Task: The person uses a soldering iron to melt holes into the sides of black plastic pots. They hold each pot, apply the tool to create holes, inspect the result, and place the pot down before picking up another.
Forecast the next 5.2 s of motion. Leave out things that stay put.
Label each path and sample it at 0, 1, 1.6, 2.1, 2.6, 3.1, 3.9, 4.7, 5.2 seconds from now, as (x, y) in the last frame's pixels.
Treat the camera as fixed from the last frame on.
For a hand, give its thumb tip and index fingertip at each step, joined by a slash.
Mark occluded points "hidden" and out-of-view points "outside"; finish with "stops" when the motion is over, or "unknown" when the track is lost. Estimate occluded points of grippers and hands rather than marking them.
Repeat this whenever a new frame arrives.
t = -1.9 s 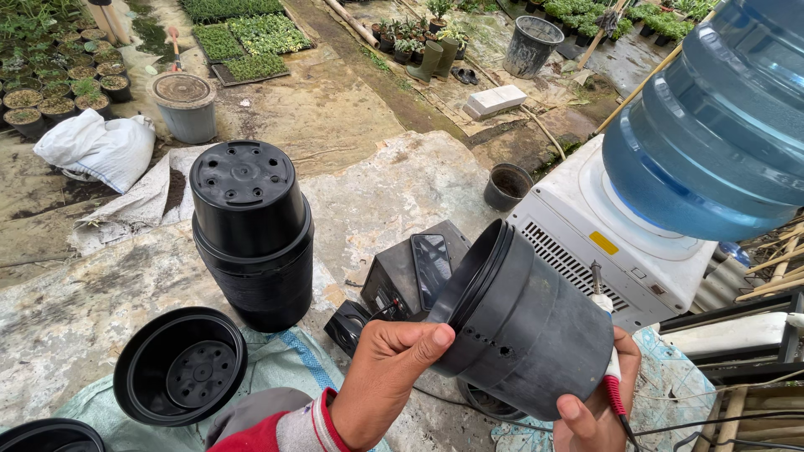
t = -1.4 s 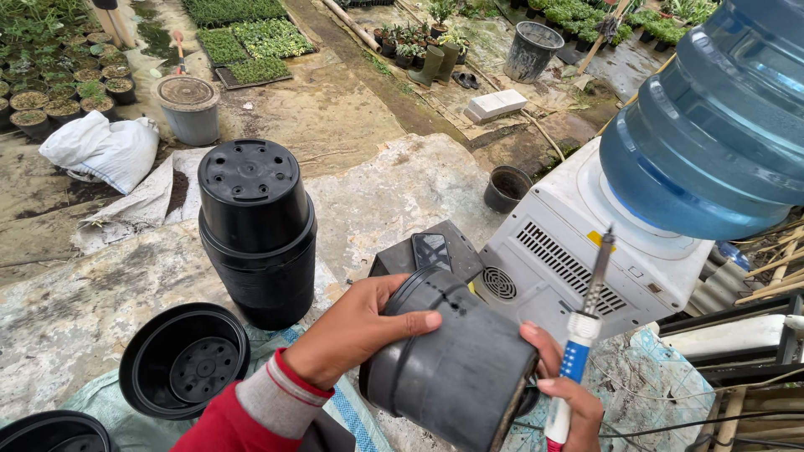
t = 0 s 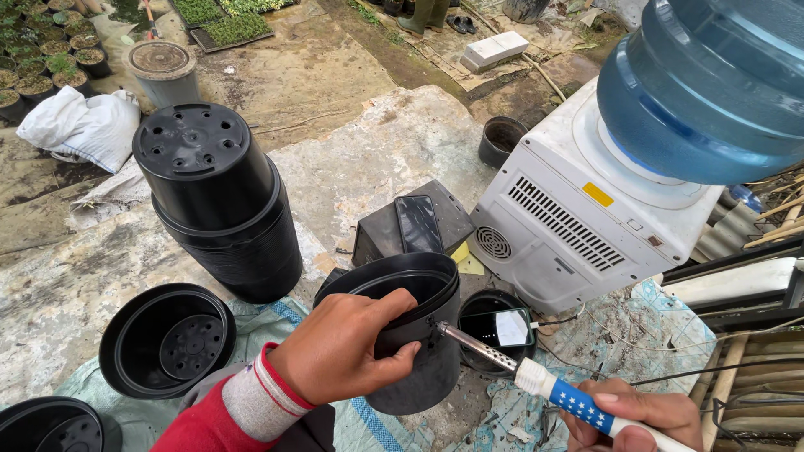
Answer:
soldering iron with blue and white handle: (559, 393) (558, 401) (554, 396) (551, 394) (548, 391) (581, 332) (578, 280) (576, 277) (575, 273)
worn gray plastic pot with side holes: (400, 342) (399, 347) (393, 349) (390, 355) (390, 355) (422, 312) (496, 306) stops
black plastic pot: (387, 291) (388, 294) (384, 298) (381, 299) (381, 299) (392, 260) (438, 260) (428, 263) (429, 264)
left hand: (414, 351)/(411, 314) (415, 359)/(434, 296) (414, 362)/(434, 301) (412, 363)/(431, 305) (412, 365)/(434, 308) (410, 329)/(408, 259) (401, 304)/(421, 314) (390, 288)/(356, 344) (383, 283)/(402, 335)
right hand: (637, 423)/(618, 400) (629, 433)/(604, 401) (620, 426)/(593, 395) (611, 419)/(588, 391) (602, 417)/(579, 400) (627, 373)/(609, 346) (535, 361)/(584, 292) (531, 355)/(584, 290) (539, 351)/(583, 286)

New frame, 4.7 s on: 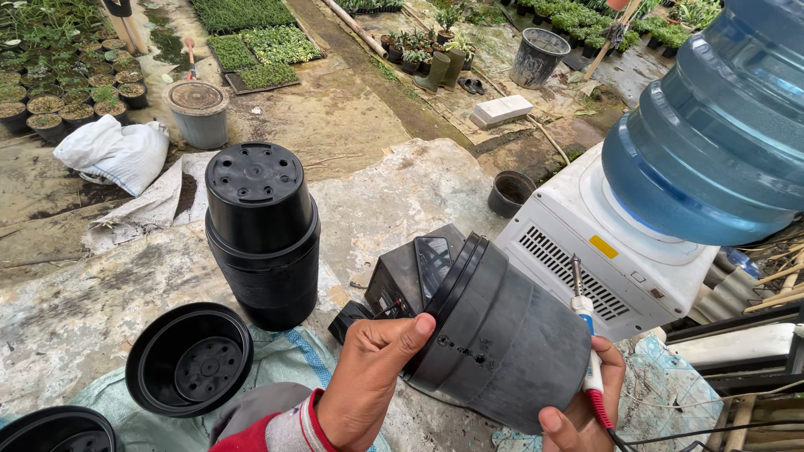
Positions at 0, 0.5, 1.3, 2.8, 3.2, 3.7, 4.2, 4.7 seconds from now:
soldering iron with blue and white handle: (585, 321) (585, 318) (645, 404) (569, 437) (565, 439) (563, 438) stops
worn gray plastic pot with side holes: (509, 342) (511, 343) (422, 360) (422, 378) (420, 378) stops
black plastic pot: (452, 299) (454, 300) (399, 312) (409, 338) stops
left hand: (422, 318)/(387, 368) (418, 312)/(431, 361) (414, 370)/(397, 361) (417, 405)/(408, 402) (417, 410)/(406, 405) stops
right hand: (545, 392)/(593, 335) (553, 390)/(592, 332) outside/(691, 428) outside/(618, 438) outside/(614, 443) outside/(605, 437) outside/(610, 443) (628, 451)/(609, 439)

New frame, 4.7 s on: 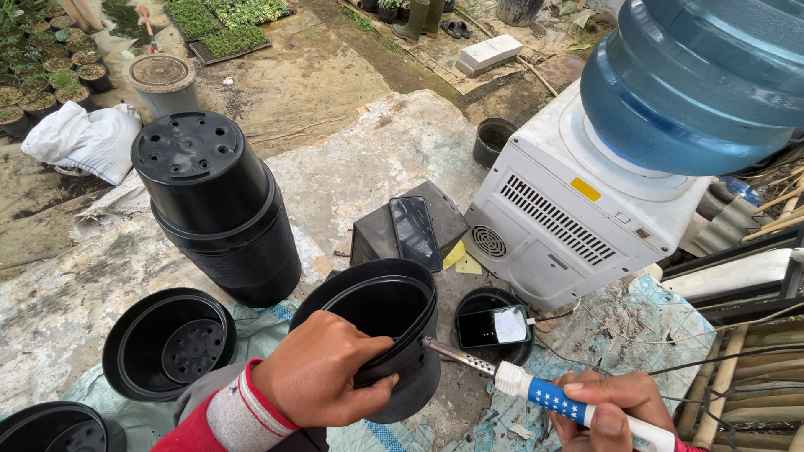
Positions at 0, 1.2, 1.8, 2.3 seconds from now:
soldering iron with blue and white handle: (540, 390) (544, 267) (550, 267) (553, 265)
worn gray plastic pot with side holes: (383, 347) (481, 306) (486, 305) (491, 305)
black plastic pot: (369, 308) (416, 279) (413, 274) (411, 272)
left hand: (388, 383)/(373, 379) (386, 319)/(375, 366) (391, 324)/(401, 334) (379, 327)/(402, 320)
right hand: (609, 403)/(592, 390) (518, 349)/(545, 291) (519, 345)/(553, 290) (524, 343)/(559, 290)

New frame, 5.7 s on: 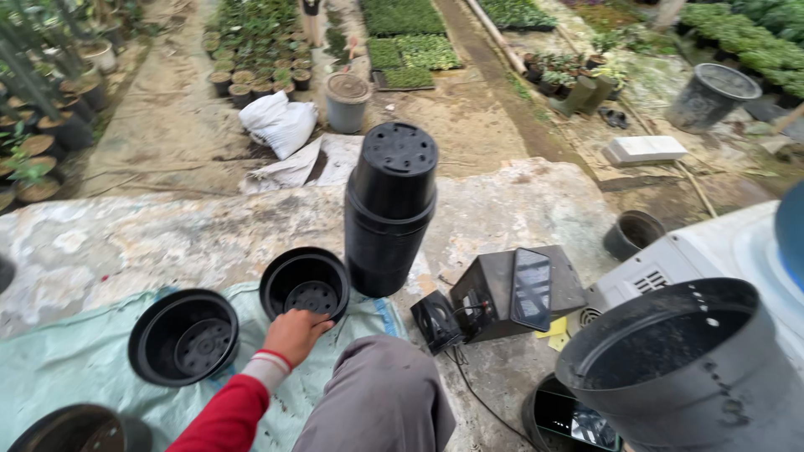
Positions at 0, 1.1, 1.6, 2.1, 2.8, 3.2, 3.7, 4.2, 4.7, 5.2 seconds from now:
soldering iron with blue and white handle: hidden outside (707, 400) (688, 388) (689, 398) (711, 404) outside outside outside outside
worn gray plastic pot with side holes: (685, 377) (631, 376) (620, 379) (605, 378) (587, 378) (596, 367) (523, 329) (531, 343) stops
black plastic pot: (304, 289) (463, 237) (566, 315) (546, 323) (526, 325) (535, 320) (497, 295) (510, 307) stops
left hand: (336, 320)/(331, 315) (388, 265)/(395, 277) (528, 340)/(538, 352) (537, 375)/(556, 372) (550, 395)/(553, 385) (550, 383)/(555, 348) (512, 357)/(504, 326) (523, 375)/(518, 349) (523, 376)/(515, 358) (522, 379)/(516, 358)
right hand: (752, 451)/outside (699, 428)/(733, 369) (653, 440)/(703, 411) (635, 435)/(684, 408) (606, 448)/(685, 408) (644, 434)/(722, 414) outside outside outside outside

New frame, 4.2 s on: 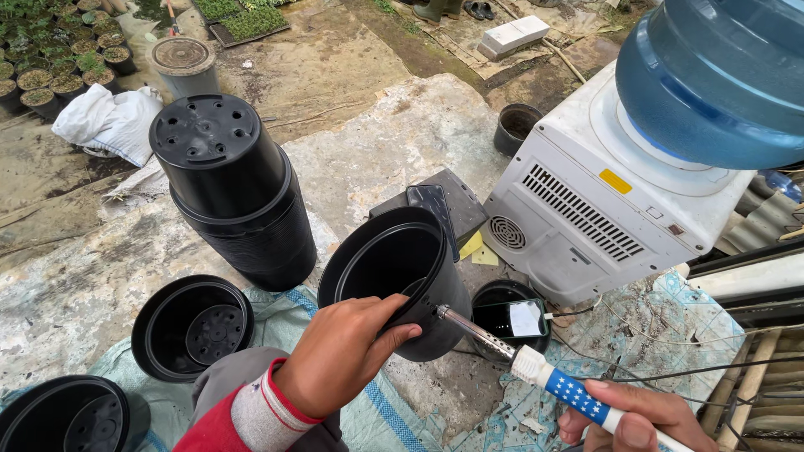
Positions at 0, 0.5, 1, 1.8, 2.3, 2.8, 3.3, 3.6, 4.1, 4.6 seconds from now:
soldering iron with blue and white handle: (553, 379) (547, 376) (542, 379) (535, 378) (564, 380) (539, 379) (537, 381) (535, 380) (632, 313) (583, 321)
worn gray plastic pot with side holes: (418, 295) (413, 295) (413, 295) (410, 289) (421, 289) (425, 291) (427, 295) (418, 287) (451, 283) (493, 308)
black plastic pot: (383, 267) (382, 268) (380, 268) (381, 264) (381, 262) (386, 264) (389, 267) (387, 262) (399, 257) (425, 275)
left hand: (418, 334)/(409, 306) (417, 336)/(407, 317) (418, 338)/(410, 315) (418, 338)/(415, 309) (415, 325)/(406, 310) (418, 332)/(413, 312) (421, 335)/(416, 317) (419, 338)/(421, 313) (415, 330)/(419, 311) (419, 345)/(451, 336)
right hand: (639, 414)/(602, 383) (628, 406)/(599, 381) (612, 413)/(585, 380) (600, 412)/(582, 382) (653, 420)/(619, 386) (614, 415)/(593, 386) (609, 414)/(590, 388) (602, 412)/(582, 388) (685, 383)/(654, 354) (535, 345)/(575, 276)

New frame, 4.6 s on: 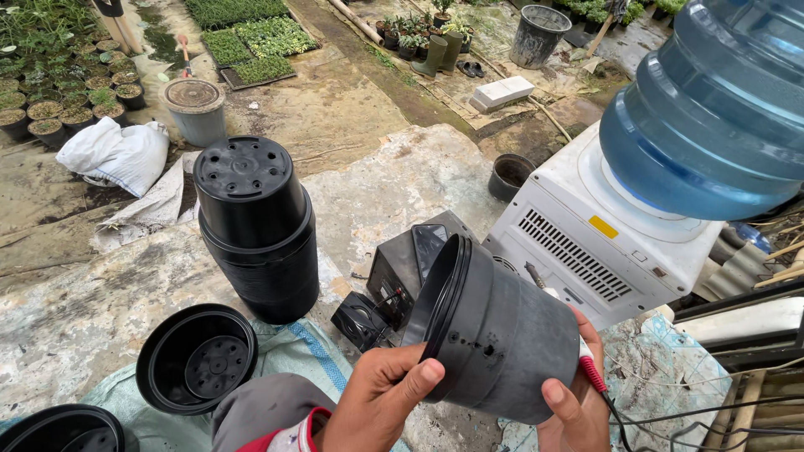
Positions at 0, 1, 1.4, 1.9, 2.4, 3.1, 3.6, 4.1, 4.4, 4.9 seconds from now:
soldering iron with blue and white handle: (583, 352) (574, 306) (582, 305) (572, 301) (602, 320) (626, 423) (576, 423) (575, 415) (572, 415) (570, 422)
worn gray plastic pot with side holes: (502, 336) (506, 334) (510, 333) (510, 336) (469, 355) (430, 338) (439, 343) (432, 345) stops
black plastic pot: (440, 305) (440, 309) (441, 305) (443, 304) (401, 312) (396, 297) (411, 305) (408, 310) stops
left hand: (439, 366)/(466, 360) (413, 331)/(438, 377) (415, 343)/(442, 351) (419, 358)/(450, 372) (380, 308)/(428, 353) (407, 378)/(404, 344) (428, 386)/(427, 360) (426, 388)/(429, 367) (425, 389)/(429, 368) (427, 395)/(431, 367)
right hand: (541, 371)/(572, 312) (545, 369)/(580, 307) (546, 368)/(590, 312) (546, 369)/(581, 311) (520, 422)/(582, 349) (665, 425)/(630, 415) (666, 451)/(615, 416) (662, 445)/(625, 417) (658, 445)/(619, 415) (644, 443)/(604, 418)

